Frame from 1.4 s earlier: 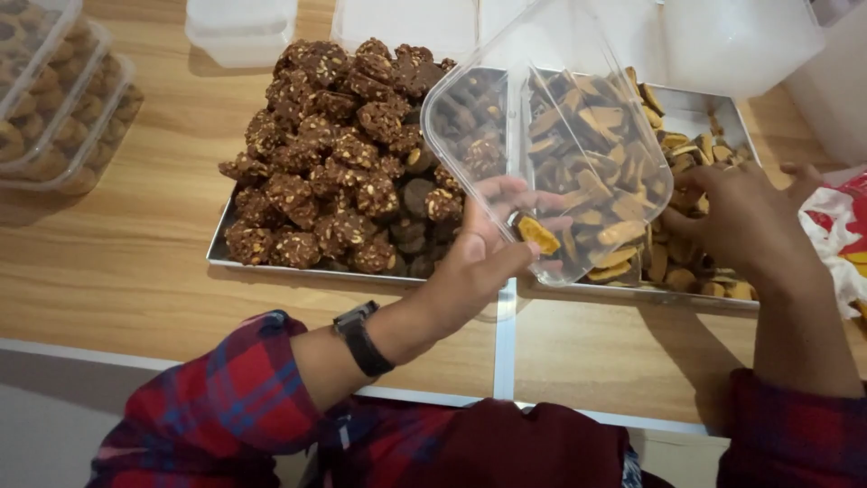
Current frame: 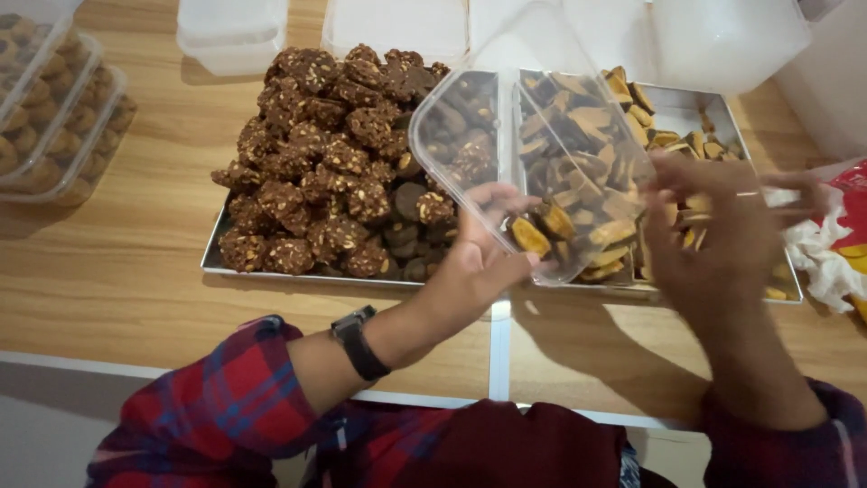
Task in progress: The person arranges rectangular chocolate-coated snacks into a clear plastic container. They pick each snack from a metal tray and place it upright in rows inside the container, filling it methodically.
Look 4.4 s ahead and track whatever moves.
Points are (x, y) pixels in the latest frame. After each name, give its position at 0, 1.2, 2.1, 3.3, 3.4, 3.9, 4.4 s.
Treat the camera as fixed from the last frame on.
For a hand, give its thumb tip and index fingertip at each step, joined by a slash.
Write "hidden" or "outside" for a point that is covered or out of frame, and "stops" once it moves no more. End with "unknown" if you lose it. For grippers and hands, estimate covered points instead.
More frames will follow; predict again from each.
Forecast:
clear plastic container: (534, 146) (531, 148) (548, 164) (529, 148) stops
chocolate-coated yellow snack: (527, 237) (526, 238) (537, 252) (524, 237) stops
chocolate-coated yellow snack: (554, 221) (553, 223) (564, 239) (551, 223) stops
chocolate-coated yellow snack: hidden (738, 137) (589, 225) (573, 205) (574, 206) stops
left hand: (533, 255)/(512, 197) (530, 252)/(511, 200) (539, 267)/(528, 207) (524, 251)/(508, 196) stops
right hand: (668, 185)/(664, 158) (758, 139)/(787, 105) (628, 219)/(607, 214) (651, 232)/(646, 209) (655, 233)/(650, 205) (659, 245)/(641, 201) (671, 220)/(680, 183)

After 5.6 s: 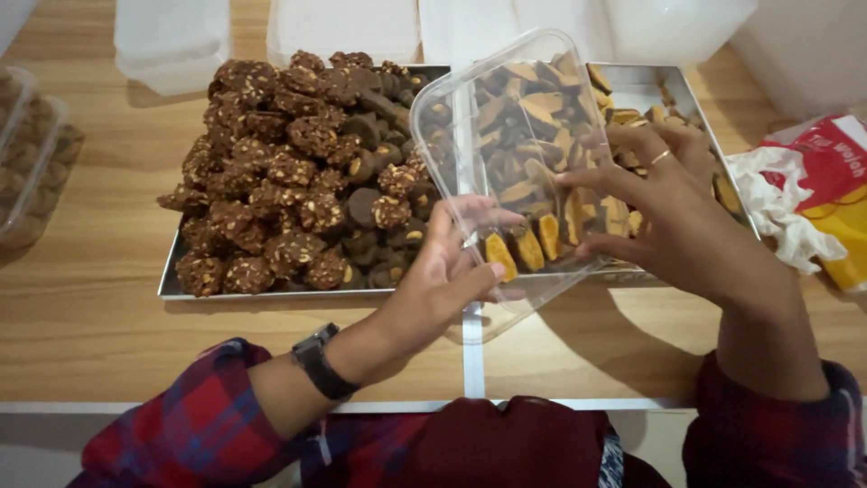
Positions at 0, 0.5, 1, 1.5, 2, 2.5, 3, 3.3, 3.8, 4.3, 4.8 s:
clear plastic container: (512, 159) (504, 156) (510, 171) (435, 135) (467, 111) (444, 104) (468, 120) (483, 119) (489, 116) (512, 128) (509, 127)
chocolate-coated yellow snack: (499, 256) (494, 248) (495, 251) (448, 229) (463, 208) (451, 207) (470, 214) (486, 218) hidden hidden hidden
chocolate-coated yellow snack: (526, 248) (522, 239) (519, 241) (476, 213) (491, 192) (479, 190) (495, 198) (512, 201) hidden hidden hidden
chocolate-coated yellow snack: (547, 236) (542, 225) (539, 228) (496, 195) (511, 174) (499, 169) (513, 178) (535, 186) hidden hidden hidden
chocolate-coated yellow snack: (573, 217) (581, 212) (573, 217) (515, 171) (528, 151) (516, 145) (529, 156) hidden hidden hidden hidden
chocolate-coated yellow snack: hidden hidden hidden hidden hidden hidden (667, 84) (546, 146) (454, 180) (468, 170) (468, 174)
left hand: (503, 265)/(493, 210) (498, 257)/(484, 203) (501, 261)/(487, 212) (449, 240)/(425, 184) (463, 213)/(445, 158) (450, 213)/(428, 155) (473, 225)/(449, 174) (493, 233)/(466, 168) (493, 233)/(468, 161) (501, 238)/(464, 162) (503, 238)/(463, 155)
right hand: (581, 252)/(562, 193) (579, 238)/(581, 184) (573, 256)/(565, 180) (536, 188)/(525, 157) (674, 117)/(680, 81) (630, 146)/(646, 138) (667, 104)/(694, 86) (546, 175)/(559, 140) (483, 196)/(462, 167) (476, 197)/(490, 168) (485, 203)/(482, 163)

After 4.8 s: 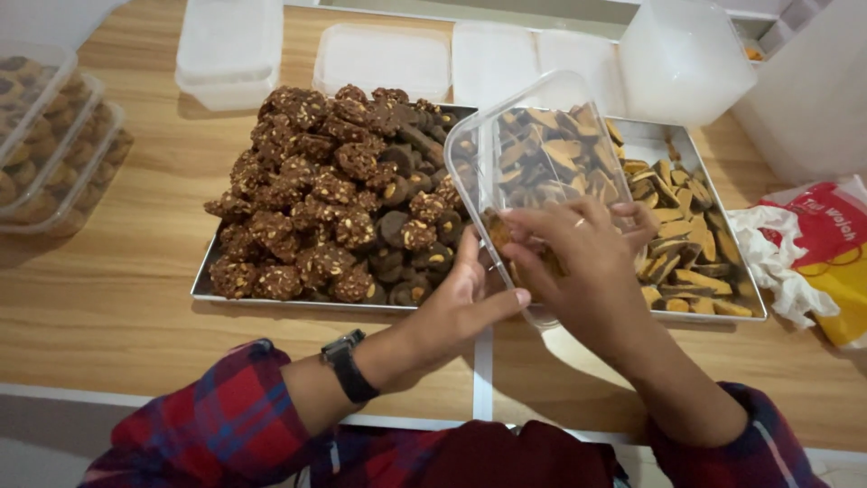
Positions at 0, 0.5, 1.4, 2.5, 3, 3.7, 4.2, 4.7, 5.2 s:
clear plastic container: (538, 192) (494, 167) (506, 175) (547, 207) (531, 197) (499, 168) (516, 178) (543, 207) (532, 202)
chocolate-coated yellow snack: hidden (496, 248) (502, 257) (526, 289) (521, 276) (497, 249) (504, 261) (519, 287) (514, 278)
chocolate-coated yellow snack: hidden (522, 231) (527, 241) (553, 280) (547, 265) (522, 233) (529, 247) (544, 279) (539, 268)
chocolate-coated yellow snack: hidden (539, 214) (547, 226) hidden (568, 254) (539, 218) (549, 235) (565, 270) (558, 258)
chocolate-coated yellow snack: hidden (556, 197) (564, 210) hidden (587, 240) (555, 201) (566, 219) (571, 234) (576, 247)
chocolate-coated yellow snack: (497, 228) (458, 210) (466, 219) (506, 245) (494, 233) (461, 210) (473, 220) (500, 240) (491, 233)
chocolate-coated yellow snack: hidden hidden hidden (533, 236) (519, 221) (484, 196) (498, 206) (523, 232) (514, 223)
chocolate-coated yellow snack: hidden hidden hidden hidden hidden hidden (683, 159) (548, 223) (536, 212)
left hand: (529, 289)/(492, 210) (488, 249)/(467, 187) (491, 260)/(480, 200) (527, 296)/(513, 220) (522, 283)/(505, 216) (491, 252)/(465, 190) (498, 265)/(479, 192) (521, 293)/(509, 217) (514, 284)/(501, 223)
right hand: (510, 254)/(510, 220) (632, 188)/(625, 180) (621, 232)/(611, 226) (541, 239)/(533, 210) (595, 203)/(595, 180) (600, 246)/(593, 231) (684, 169)/(715, 132) (557, 236)/(553, 196) (572, 210)/(573, 190)

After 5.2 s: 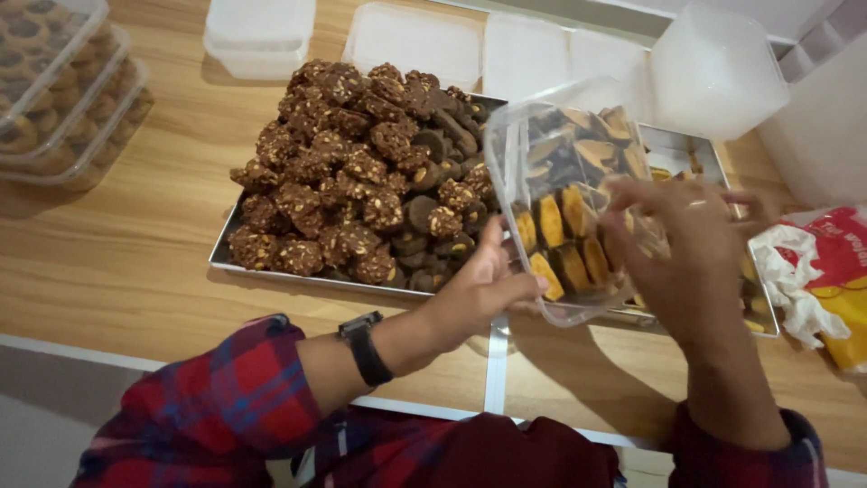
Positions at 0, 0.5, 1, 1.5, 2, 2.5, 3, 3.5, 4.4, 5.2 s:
clear plastic container: (572, 199) (523, 156) (521, 156) (531, 156) (564, 183) (567, 196) (567, 202) (544, 167) (579, 194) (602, 226)
chocolate-coated yellow snack: (545, 275) (518, 240) (518, 238) (523, 241) (542, 265) (548, 276) (547, 277) (536, 250) (545, 274) (562, 302)
chocolate-coated yellow snack: (572, 267) (544, 225) (543, 222) (547, 226) (567, 254) (573, 266) (573, 266) (564, 236) (574, 264) (591, 296)
chocolate-coated yellow snack: (593, 259) (563, 210) (563, 207) (567, 212) (590, 243) (595, 257) (595, 258) (585, 222) (599, 256) (616, 287)
chocolate-coated yellow snack: (614, 249) (582, 195) (580, 191) (585, 196) (608, 228) (615, 243) (615, 247) (604, 206) (621, 244) hidden
chocolate-coated yellow snack: (526, 228) (484, 198) (481, 197) (489, 200) (515, 220) (526, 230) (523, 230) (503, 206) (524, 225) (548, 255)
chocolate-coated yellow snack: (550, 220) (509, 184) (505, 183) (513, 185) (540, 209) (550, 220) (548, 221) (528, 194) (552, 218) (575, 249)
chocolate-coated yellow snack: (574, 210) (529, 168) (525, 167) (533, 171) (563, 196) (571, 209) (570, 211) (551, 178) (578, 207) hidden
chocolate-coated yellow snack: hidden hidden hidden hidden (639, 186) (606, 190) (592, 199) (570, 162) (600, 195) hidden
left hand: (547, 280)/(534, 218) (511, 242)/(490, 174) (510, 239)/(494, 178) (516, 246)/(496, 176) (539, 267)/(526, 207) (548, 277)/(532, 214) (545, 276)/(536, 225) (534, 251)/(513, 178) (544, 280)/(534, 207) (574, 318)/(553, 228)
right hand: (610, 212)/(613, 191) (647, 225)/(633, 229) (643, 217)/(636, 208) (651, 210)/(650, 195) (651, 188)/(669, 175) (614, 201)/(627, 192) (621, 209)/(606, 206) (711, 192)/(705, 172) (638, 252)/(619, 215) (599, 205)/(630, 192)

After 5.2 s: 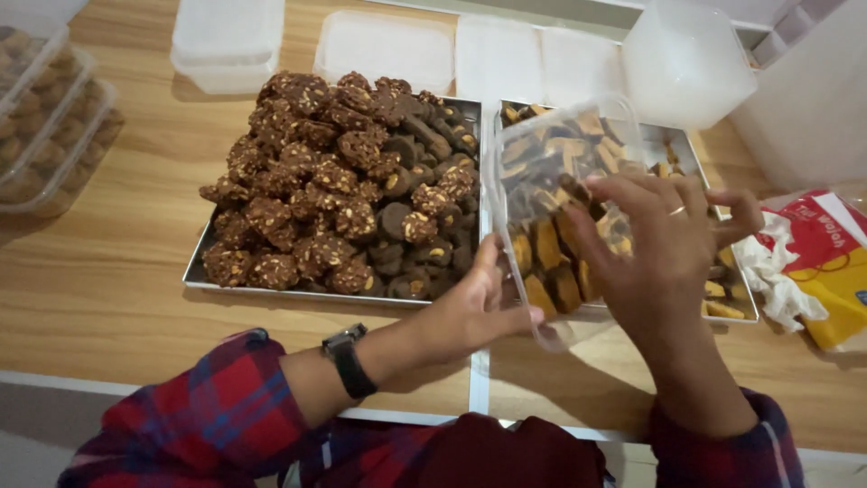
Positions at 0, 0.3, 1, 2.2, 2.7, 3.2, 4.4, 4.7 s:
clear plastic container: (572, 220) (596, 249) (597, 253) (507, 157) (563, 221) (582, 252) (580, 252) (571, 233)
chocolate-coated yellow snack: (538, 297) (550, 320) (546, 322) (497, 240) (537, 298) (545, 321) (543, 319) (536, 304)
chocolate-coated yellow snack: (565, 289) (575, 317) (571, 320) (524, 226) (562, 290) (569, 317) (567, 315) (562, 300)
chocolate-coated yellow snack: (588, 279) (600, 317) (595, 320) (544, 214) (584, 280) (592, 312) (589, 310) (584, 294)
chocolate-coated yellow snack: hidden hidden hidden (562, 199) (601, 269) hidden hidden (603, 287)
chocolate-coated yellow snack: (522, 251) (540, 269) (540, 269) (463, 194) (518, 247) (534, 268) (533, 266) (521, 253)
chocolate-coated yellow snack: (547, 244) (565, 271) (562, 272) (487, 183) (540, 241) (556, 265) (553, 264) (545, 249)
chocolate-coated yellow snack: hidden hidden hidden (510, 169) (563, 232) hidden hidden (567, 242)
chocolate-coated yellow snack: hidden hidden hidden (526, 154) (582, 222) hidden hidden hidden
chocolate-coated yellow snack: (580, 194) (550, 199) (537, 205) (430, 145) (498, 192) (525, 211) (522, 211) (509, 196)
chocolate-coated yellow snack: hidden hidden hidden hidden (611, 173) (553, 210) (542, 208) (532, 192)
left hand: (547, 312)/(528, 224) (550, 331)/(529, 241) (548, 335)/(548, 252) (486, 236)/(476, 181) (538, 305)/(523, 224) (548, 327)/(535, 251) (546, 323)/(504, 246) (537, 307)/(534, 240)
right hand: (570, 200)/(598, 185) (543, 231)/(553, 209) (550, 225)/(539, 225) (580, 225)/(575, 221) (629, 189)/(643, 182) (571, 213)/(565, 195) (550, 228)/(550, 205) (594, 206)/(587, 186)

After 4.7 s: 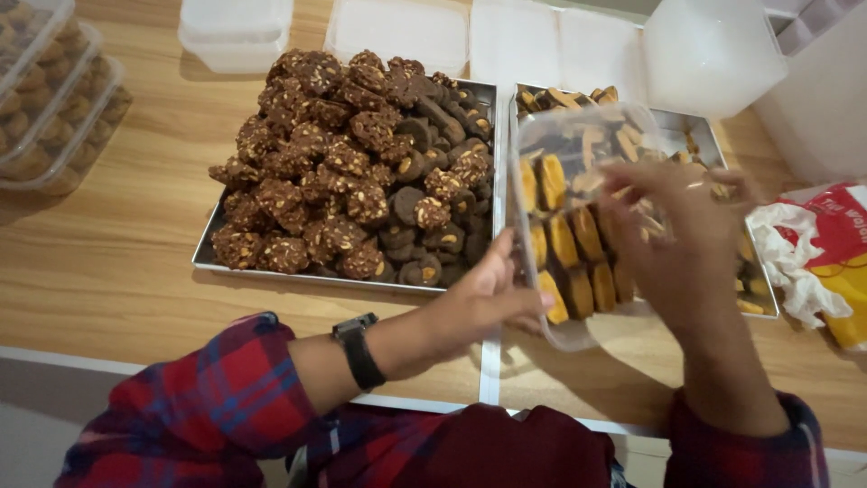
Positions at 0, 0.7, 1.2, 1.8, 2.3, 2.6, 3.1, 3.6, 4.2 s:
clear plastic container: (591, 224) (514, 151) (558, 184) (597, 235) (551, 177) (490, 133) (510, 150) (571, 208) (598, 248)
chocolate-coated yellow snack: (551, 297) (509, 231) (536, 266) (563, 310) (533, 257) (499, 215) (506, 231) (536, 285) (546, 316)
chocolate-coated yellow snack: (578, 293) (535, 216) (564, 253) (589, 304) (561, 246) (520, 195) (527, 215) (560, 280) (570, 315)
chocolate-coated yellow snack: (603, 287) (555, 201) (585, 242) (613, 297) (582, 232) (535, 179) (546, 202) (583, 272) (593, 313)
chocolate-coated yellow snack: (623, 281) (571, 187) (603, 229) (602, 224) (602, 220) (549, 164) (560, 188) (603, 264) (612, 307)
chocolate-coated yellow snack: (538, 244) (472, 187) (509, 218) (546, 260) (501, 208) (456, 173) (468, 185) (518, 231) (544, 262)
chocolate-coated yellow snack: (562, 240) (496, 175) (534, 207) (571, 254) (526, 198) (476, 161) (490, 175) (541, 227) (563, 261)
chocolate-coated yellow snack: (587, 233) (517, 160) (556, 194) (595, 246) (549, 185) (493, 144) (509, 160) (564, 220) (585, 258)
chocolate-coated yellow snack: hidden (532, 145) (574, 181) (570, 176) (566, 171) (506, 128) (523, 146) (582, 211) (604, 254)
chocolate-coated yellow snack: (527, 184) (438, 140) (483, 161) (534, 200) (473, 156) (415, 131) (433, 137) (505, 174) (539, 202)
chocolate-coated yellow snack: (551, 180) (462, 127) (509, 151) (559, 196) (498, 145) (435, 116) (457, 125) (528, 168) (563, 202)
chocolate-coated yellow snack: hidden hidden (715, 133) (585, 183) (525, 131) (454, 99) (478, 111) (553, 162) (587, 200)
chocolate-coated yellow snack: hidden hidden hidden hidden hidden hidden hidden (665, 169) (628, 182)
left hand: (554, 300)/(550, 231) (497, 229)/(486, 177) (537, 271)/(522, 200) (563, 320)/(556, 242) (528, 255)/(517, 194) (487, 206)/(469, 159) (496, 221)/(481, 173) (537, 282)/(530, 214) (549, 316)/(546, 234)
right hand: (615, 197)/(609, 175) (603, 258)/(608, 243) (708, 159)/(741, 135) (591, 198)/(601, 203) (729, 155)/(719, 132) (590, 256)/(597, 246) (601, 221)/(599, 197) (670, 189)/(682, 147) (617, 196)/(638, 195)

